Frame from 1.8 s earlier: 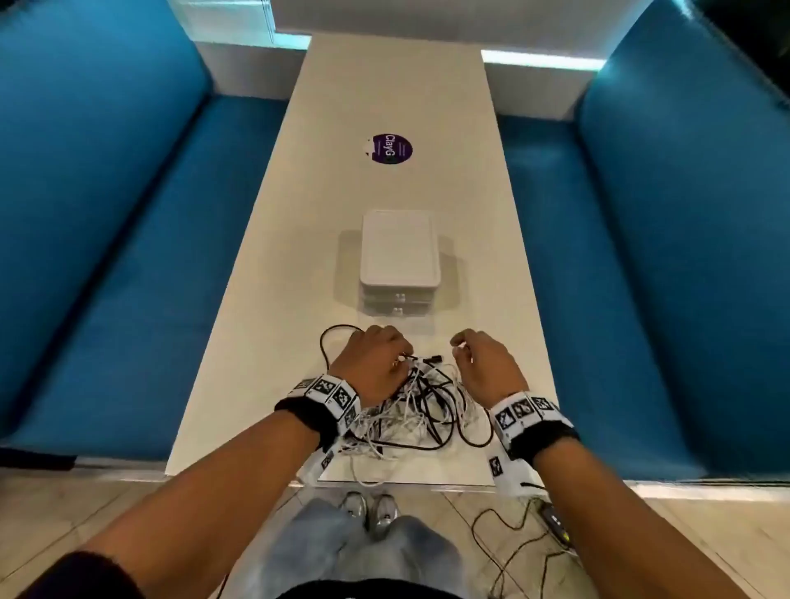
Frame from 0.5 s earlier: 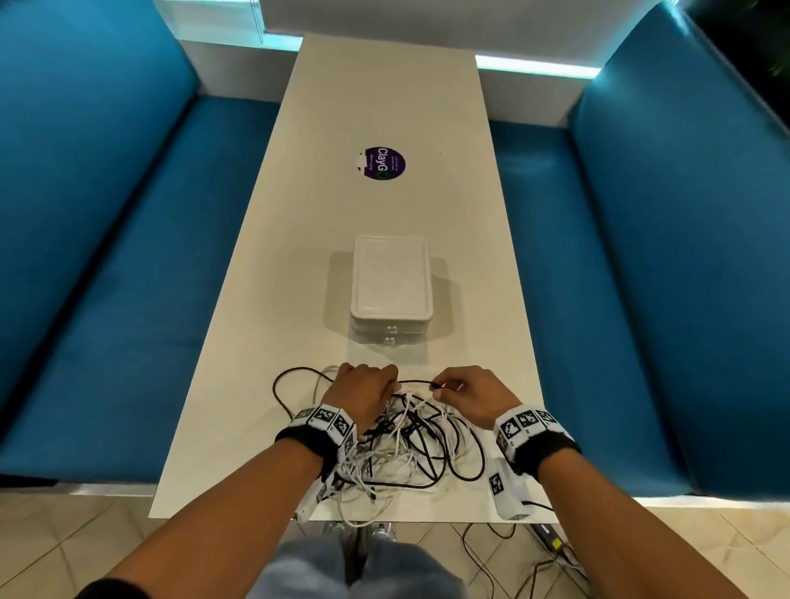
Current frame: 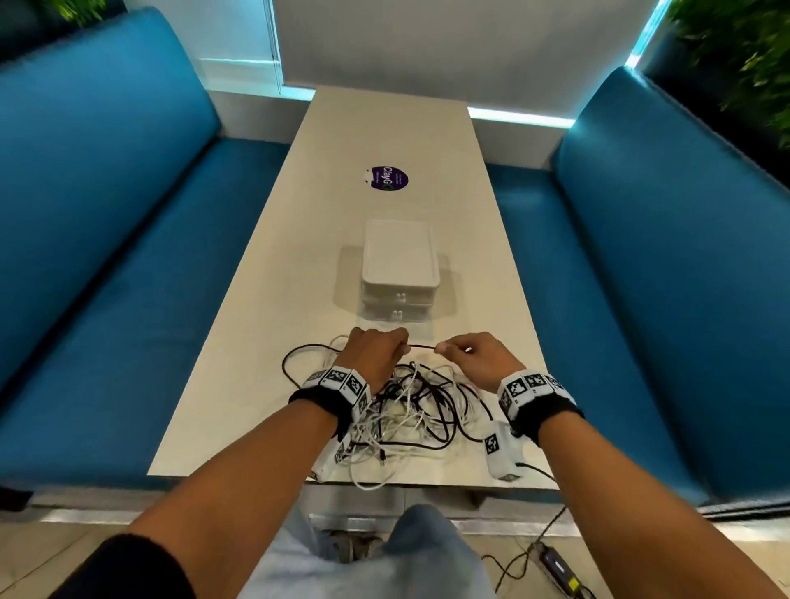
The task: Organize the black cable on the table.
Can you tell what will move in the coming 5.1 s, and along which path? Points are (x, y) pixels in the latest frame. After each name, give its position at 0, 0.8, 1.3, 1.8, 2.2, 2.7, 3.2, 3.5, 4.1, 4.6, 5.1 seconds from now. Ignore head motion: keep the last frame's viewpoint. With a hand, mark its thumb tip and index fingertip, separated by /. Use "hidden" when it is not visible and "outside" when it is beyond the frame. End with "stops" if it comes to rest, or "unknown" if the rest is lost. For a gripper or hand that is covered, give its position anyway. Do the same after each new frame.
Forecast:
black cable: (421, 346) (444, 373) (415, 333) (428, 351) (409, 341) (421, 350) (403, 350) (410, 350) (409, 348) (433, 346) (415, 352)
left hand: (407, 341)/(398, 349) (391, 354)/(396, 359) (389, 366)/(398, 349) (392, 361)/(390, 363) (385, 356)/(396, 345) (380, 356)/(378, 356) (384, 370)/(392, 361) (382, 362)/(377, 360) (382, 365)/(386, 359) (380, 363)/(375, 363) (373, 366)/(378, 360)
right hand: (438, 347)/(437, 355) (467, 351)/(464, 350) (409, 336)/(406, 343) (457, 340)/(459, 342) (411, 348)/(414, 351) (463, 345)/(462, 345) (403, 355)/(407, 363) (426, 344)/(430, 346) (409, 350)/(403, 351) (442, 344)/(448, 345) (402, 358)/(401, 357)

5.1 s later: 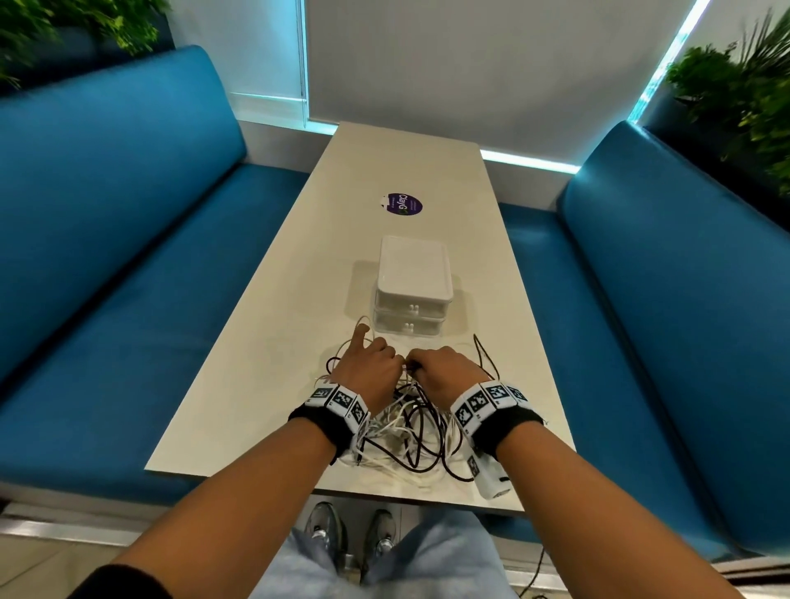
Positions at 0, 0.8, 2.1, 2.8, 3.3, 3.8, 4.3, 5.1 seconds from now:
black cable: (426, 363) (449, 363) (450, 364) (470, 369) (438, 366) (448, 362) (456, 366) (461, 364)
left hand: (383, 375)/(388, 370) (383, 376)/(387, 371) (407, 379)/(418, 341) (395, 376)/(401, 371) (406, 374)/(411, 344) (403, 366)/(391, 358) (367, 369)/(384, 352) (403, 363)/(427, 316)
right hand: (413, 367)/(411, 368) (448, 365)/(447, 354) (446, 366)/(447, 365) (469, 368)/(473, 368) (427, 371)/(422, 368) (439, 363)/(440, 366) (449, 367)/(453, 369) (449, 367)/(456, 372)

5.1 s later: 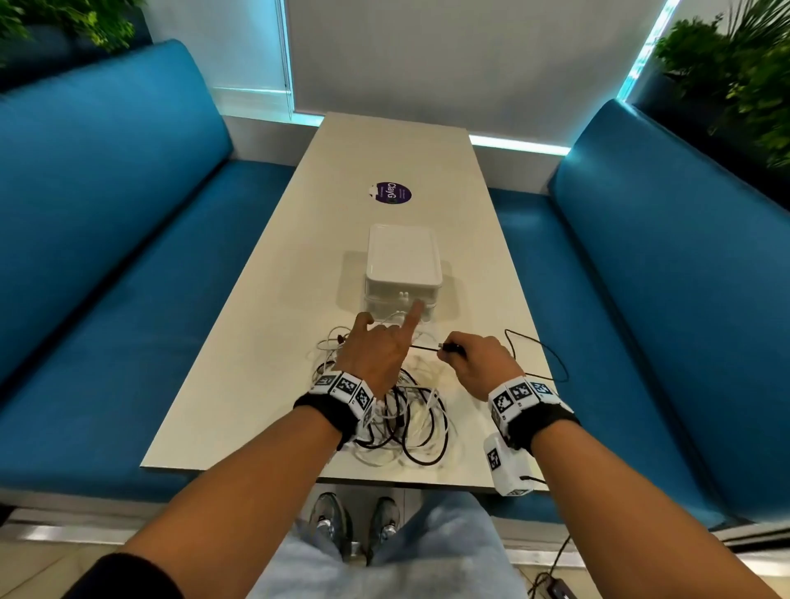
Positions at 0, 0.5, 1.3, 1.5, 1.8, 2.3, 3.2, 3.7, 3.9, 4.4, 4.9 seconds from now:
black cable: (452, 348) (494, 368) (468, 374) (470, 370) (480, 366) (474, 354) (463, 371) (440, 364) (433, 361) (409, 356) (397, 352)
tangle of black and white cables: (388, 405) (378, 399) (368, 397) (370, 395) (369, 395) (371, 398) (370, 403) (371, 402) (372, 402) (367, 403) (366, 403)
left hand: (394, 349)/(416, 302) (356, 362)/(373, 334) (405, 365)/(414, 365) (407, 361)/(400, 367) (392, 373)/(402, 372) (391, 363)/(399, 357) (352, 349)/(367, 343) (350, 348)/(348, 343) (352, 349)/(344, 331) (352, 349)/(330, 336) (337, 349)/(331, 348)
right hand: (440, 351)/(448, 356) (499, 371)/(503, 376) (437, 371)/(429, 372) (453, 372)/(448, 381) (479, 369)/(477, 367) (441, 364)/(441, 367) (446, 363)/(450, 367) (422, 353)/(415, 369) (415, 355)/(408, 358) (390, 348)/(384, 354) (376, 346)/(366, 350)

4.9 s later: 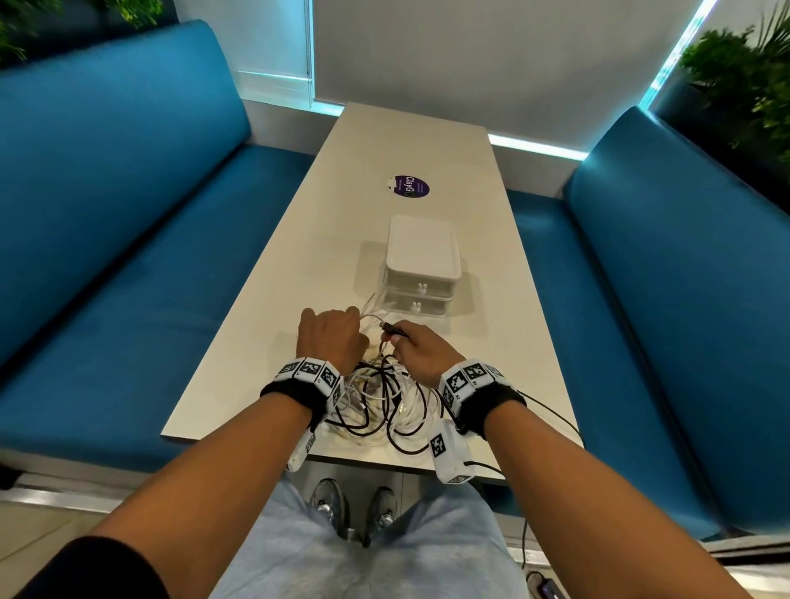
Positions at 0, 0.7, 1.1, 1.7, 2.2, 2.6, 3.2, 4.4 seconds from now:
black cable: (413, 342) (442, 325) (449, 328) (461, 344) (460, 340) (439, 353) (488, 346) (467, 358)
thin white cable: hidden hidden (413, 322) (430, 359) (430, 370) (421, 368) (442, 346) (432, 355)
left hand: (354, 334)/(349, 333) (392, 322)/(388, 325) (411, 333)/(408, 335) (411, 354)/(407, 358) (404, 364)/(408, 370) (416, 365)/(412, 368) (405, 353)/(402, 356) (385, 357)/(393, 361)
right hand: (394, 334)/(383, 338) (430, 330)/(421, 333) (419, 308)/(419, 333) (449, 342)/(448, 352) (441, 332)/(439, 352) (423, 348)/(429, 368) (475, 336)/(478, 348) (455, 354)/(459, 354)

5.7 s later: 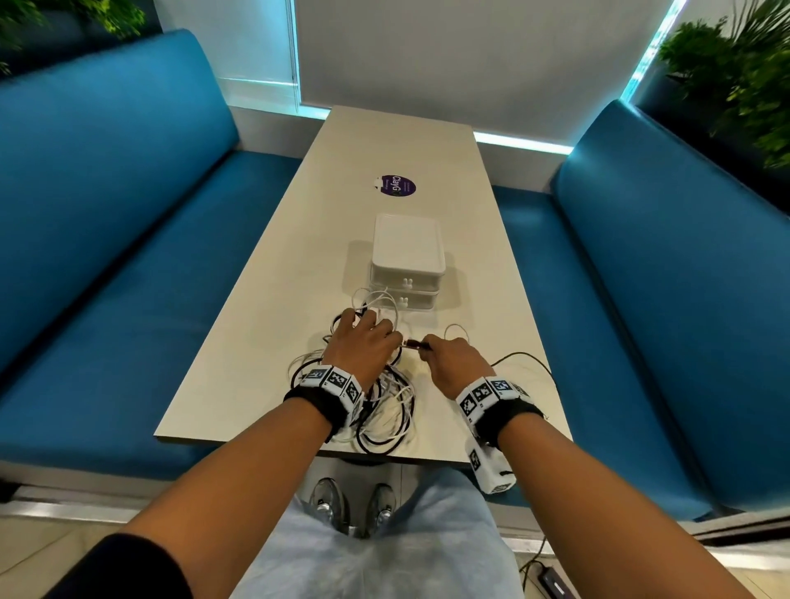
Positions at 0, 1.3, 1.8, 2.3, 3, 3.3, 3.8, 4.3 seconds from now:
black cable: (439, 353) (486, 355) (481, 337) (415, 350) (503, 361) (461, 345) (436, 357) (482, 350)
tangle of black and white cables: (370, 384) (357, 379) (357, 378) (362, 384) (354, 380) (360, 382) (362, 384) (358, 378)
thin white cable: (447, 333) (444, 363) (445, 361) (430, 347) (459, 364) (437, 364) (450, 344) (451, 342)
left hand: (373, 352)/(393, 340) (379, 350)/(375, 351) (364, 348)/(370, 345) (377, 352)/(381, 349) (378, 348)/(374, 349) (387, 350)/(382, 347) (392, 358)/(382, 355) (377, 355)/(380, 354)
right hand: (423, 351)/(427, 354) (482, 352)/(479, 356) (471, 331)/(460, 338) (400, 346)/(398, 359) (502, 361)/(500, 367) (454, 338)/(454, 341) (421, 355)/(422, 359) (479, 345)/(474, 348)

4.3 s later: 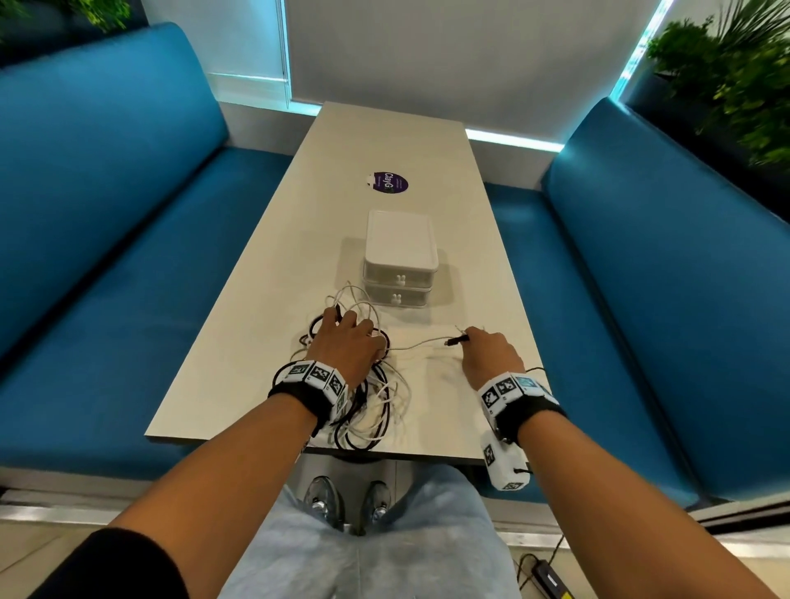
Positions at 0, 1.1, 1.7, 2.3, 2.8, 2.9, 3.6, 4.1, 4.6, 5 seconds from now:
black cable: (475, 346) (445, 352) (501, 342) (430, 356) (426, 359) (425, 359) (409, 359) (387, 347) (410, 351) (440, 339)
thin white cable: (444, 338) (443, 347) (535, 356) (442, 379) (442, 384) (441, 382) (447, 377) (438, 366) (434, 377) (436, 378)
left hand: (370, 352)/(373, 351) (369, 353)/(371, 335) (362, 333)/(361, 309) (348, 345)/(361, 343) (330, 328)/(320, 291) (326, 326)/(306, 293) (339, 328)/(324, 332) (351, 334)/(355, 334) (348, 340)/(321, 314) (391, 335)/(390, 325)
right hand: (472, 341)/(468, 344) (436, 347)/(433, 341) (501, 343)/(496, 346) (414, 352)/(409, 338) (408, 353)/(411, 358) (405, 354)/(408, 358) (378, 366)/(379, 360) (357, 350)/(358, 348) (388, 351)/(389, 356) (424, 335)/(428, 343)

